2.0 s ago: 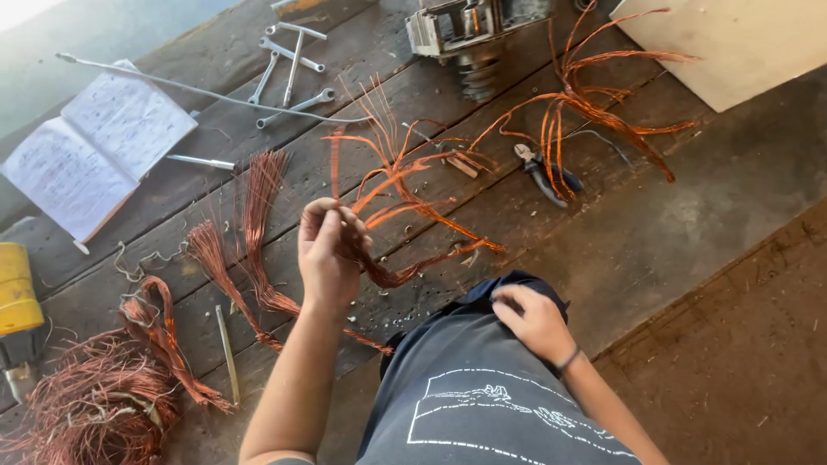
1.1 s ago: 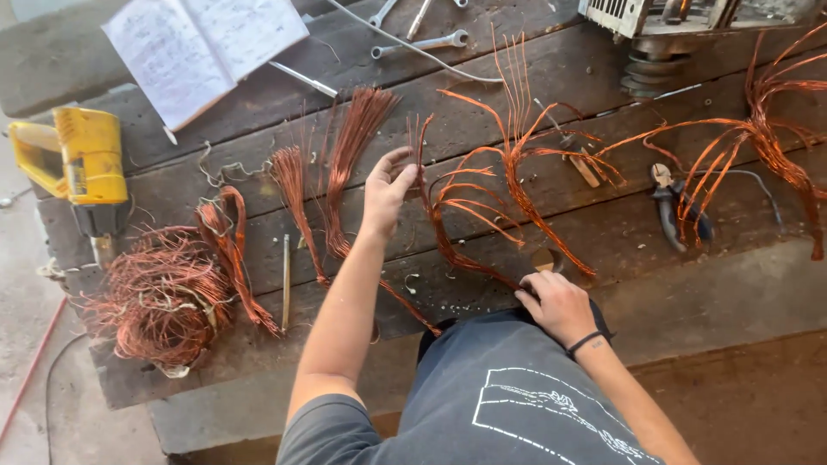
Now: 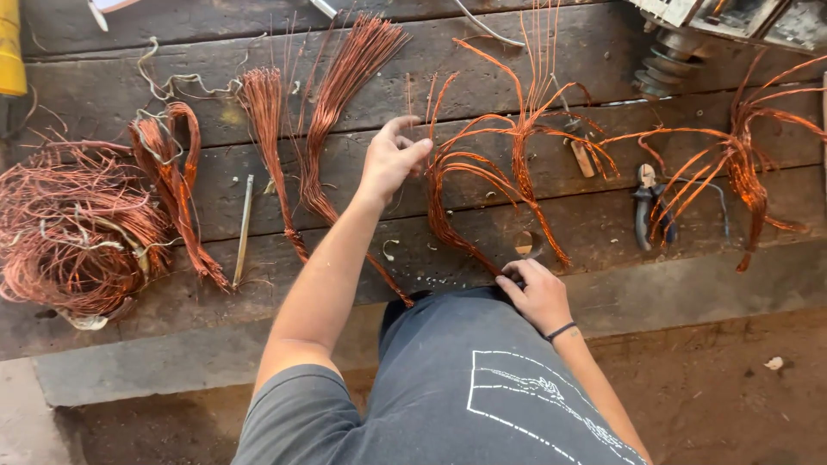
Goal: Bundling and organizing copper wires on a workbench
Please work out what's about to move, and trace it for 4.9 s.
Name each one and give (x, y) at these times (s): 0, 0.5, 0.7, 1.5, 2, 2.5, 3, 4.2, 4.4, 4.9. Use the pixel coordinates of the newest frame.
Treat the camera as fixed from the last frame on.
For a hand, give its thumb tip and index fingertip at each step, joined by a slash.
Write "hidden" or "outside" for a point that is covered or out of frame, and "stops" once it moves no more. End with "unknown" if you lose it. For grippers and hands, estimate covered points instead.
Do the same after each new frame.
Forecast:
thick copper wire bundle with fanned end: (311, 174) (311, 174) (311, 174) (314, 171) (313, 191) (337, 209) (395, 234) (437, 341) (425, 303) (484, 271)
left hand: (430, 143)/(419, 123) (430, 131)/(431, 131) (425, 130)/(427, 131) (322, 122)/(308, 101) (318, 144)/(315, 112) (349, 162)/(347, 146) (368, 206)/(368, 204) (420, 351)/(426, 275) (415, 373)/(440, 251) (517, 305)/(520, 297)
right hand: (498, 279)/(505, 271) (496, 278)/(503, 272) (496, 279)/(504, 272) (505, 274)/(515, 266) (530, 299)/(533, 294) (540, 314)/(543, 308) (547, 322)/(547, 315) (556, 326)/(542, 319) (535, 323)/(534, 312) (527, 330)/(529, 307)

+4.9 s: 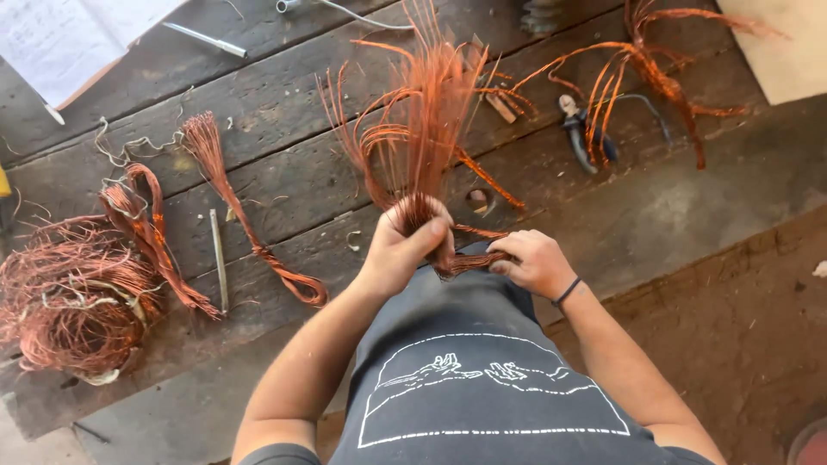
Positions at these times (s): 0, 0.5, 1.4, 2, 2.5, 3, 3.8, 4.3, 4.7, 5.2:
thick copper wire bundle with fanned end: (420, 213) (500, 213) (433, 179) (403, 197) (409, 190) (410, 183) (397, 178) (406, 180) stops
left hand: (447, 227)/(454, 223) (516, 222)/(520, 217) (445, 199)/(440, 189) (429, 202)/(423, 191) (427, 197)/(430, 189) (428, 189)/(429, 185) (414, 184)/(419, 181) (423, 186)/(423, 183) stops
right hand: (491, 265)/(493, 248) (521, 236)/(516, 200) (453, 176)/(451, 166) (439, 176)/(431, 166) (460, 156)/(440, 148) (439, 170)/(432, 155) (454, 155)/(447, 147) (433, 165)/(431, 161) (443, 160)/(438, 150) (446, 155)/(434, 146)

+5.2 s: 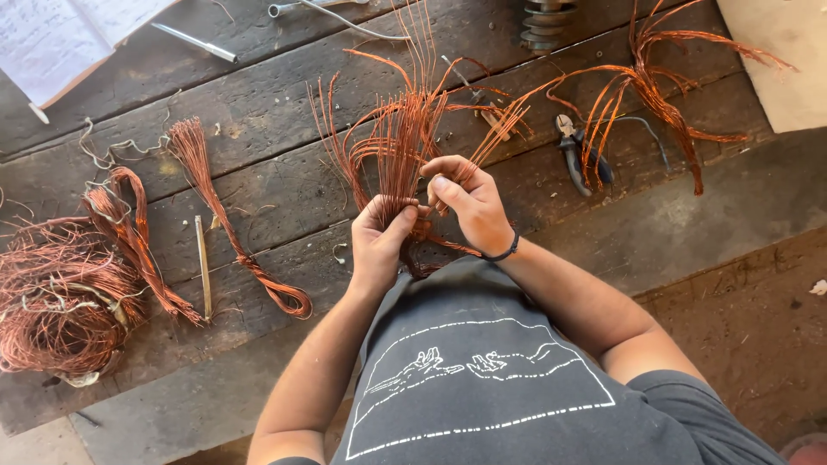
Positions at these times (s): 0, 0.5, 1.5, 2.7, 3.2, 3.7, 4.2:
right hand: (435, 180)/(424, 170) (428, 189)/(420, 176) (454, 175)/(461, 133) (448, 186)/(431, 150) (447, 177)/(429, 160) (443, 185)/(433, 170) (432, 186)/(428, 181)

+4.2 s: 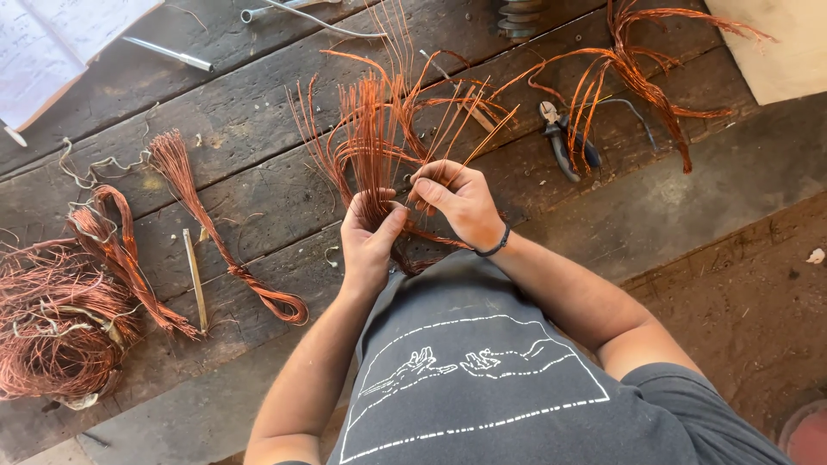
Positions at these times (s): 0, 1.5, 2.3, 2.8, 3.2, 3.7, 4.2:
left hand: (401, 209)/(387, 192) (402, 208)/(401, 197) (398, 207)/(401, 200) (394, 205)/(396, 197) (403, 208)/(404, 203) (400, 208)/(402, 204) (399, 204)/(399, 207)

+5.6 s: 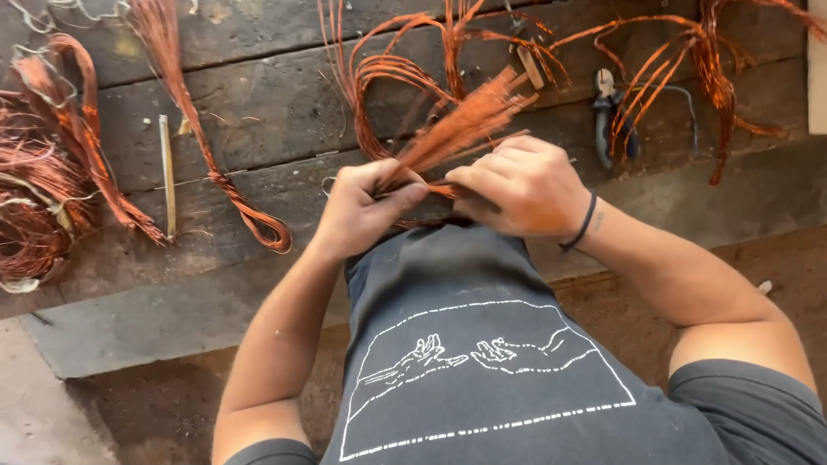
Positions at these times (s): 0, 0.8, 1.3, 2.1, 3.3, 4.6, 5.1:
thick copper wire bundle with fanned end: (401, 171) (399, 187) (393, 176) (386, 150) (416, 128) (387, 133) (383, 134)
left hand: (424, 190)/(424, 190) (433, 206)/(428, 201) (429, 196)/(425, 191) (409, 164)/(406, 168) (415, 134)/(426, 137) (402, 145)/(397, 140) (392, 147)/(396, 152)
right hand: (450, 198)/(453, 172) (476, 227)/(488, 265) (492, 222)/(506, 260) (509, 196)/(514, 229) (447, 161)/(446, 116) (414, 136)/(412, 114) (411, 141)/(405, 138)

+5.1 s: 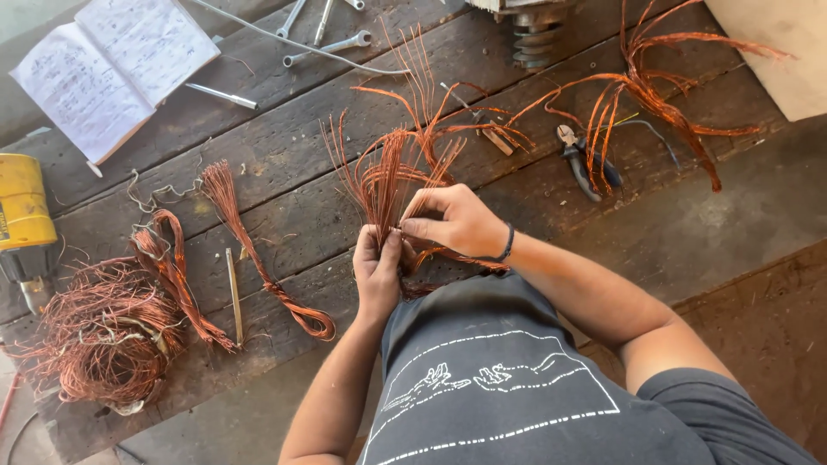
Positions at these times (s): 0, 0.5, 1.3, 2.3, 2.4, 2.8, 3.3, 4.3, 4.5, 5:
right hand: (403, 227)/(398, 226) (408, 213)/(407, 205) (424, 204)/(412, 189) (415, 202)/(413, 188) (422, 201)/(417, 189) (410, 212)/(407, 199) (411, 209)/(409, 205) (410, 207)/(408, 207) (407, 211)/(405, 204) (414, 212)/(411, 207)

